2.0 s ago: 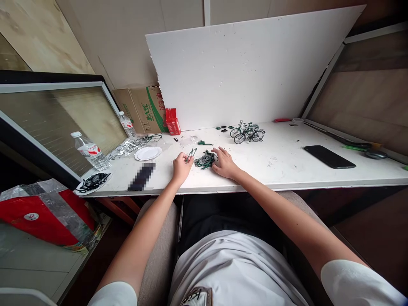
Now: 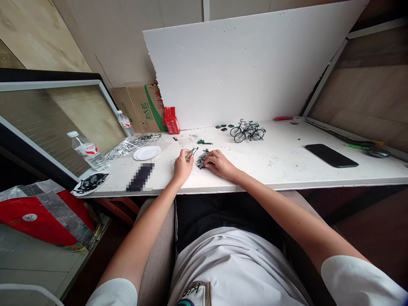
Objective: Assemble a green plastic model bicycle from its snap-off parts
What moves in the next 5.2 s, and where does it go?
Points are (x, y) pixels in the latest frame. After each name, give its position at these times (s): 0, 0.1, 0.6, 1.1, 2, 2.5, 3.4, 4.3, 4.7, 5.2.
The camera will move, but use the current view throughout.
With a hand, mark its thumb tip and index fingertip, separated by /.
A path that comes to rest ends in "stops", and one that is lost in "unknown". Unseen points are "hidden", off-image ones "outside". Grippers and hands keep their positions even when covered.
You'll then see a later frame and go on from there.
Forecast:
green plastic bicycle frame piece: (191, 154) (191, 154) (197, 160) (199, 160) (196, 161) (199, 160) (191, 158) (195, 159) stops
left hand: (193, 157)/(191, 154) (190, 158)/(190, 155) (200, 165)/(205, 159) (203, 162)/(205, 161) (199, 161)/(196, 166) (200, 161)/(202, 162) (199, 157)/(196, 157) (200, 160)/(198, 160) stops
right hand: (207, 165)/(204, 165) (208, 163)/(204, 164) (212, 156)/(209, 159) (223, 155)/(217, 151) (216, 150)/(216, 149) (206, 161)/(202, 160) (211, 152)/(208, 155) (208, 156)/(207, 159) stops

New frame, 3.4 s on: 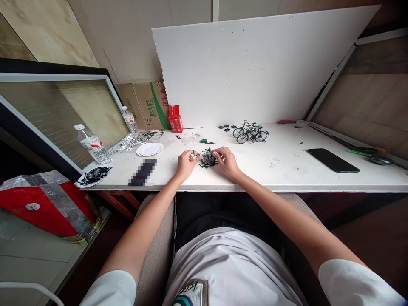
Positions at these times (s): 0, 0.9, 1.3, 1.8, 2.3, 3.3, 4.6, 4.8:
green plastic bicycle frame piece: (194, 156) (197, 157) (197, 157) (198, 157) stops
left hand: (202, 156)/(198, 155) (203, 158)/(200, 158) (203, 158)/(200, 158) (203, 159)/(199, 159) (203, 161)/(200, 160) (205, 163)/(200, 164) (205, 165)/(201, 165) (204, 162)/(201, 162)
right hand: (214, 151)/(211, 154) (211, 155)/(209, 157) (211, 155)/(209, 157) (211, 155)/(208, 159) (211, 158)/(208, 159) stops

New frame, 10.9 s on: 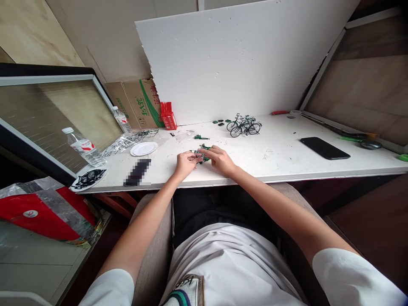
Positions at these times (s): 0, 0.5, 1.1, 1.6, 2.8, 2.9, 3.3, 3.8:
right hand: (210, 156)/(198, 150) (209, 155)/(196, 149) (203, 147)/(205, 155) (202, 154)/(202, 158) (205, 153)/(201, 154) (204, 153)/(201, 153) (202, 153)/(204, 157) (202, 152)/(204, 156)

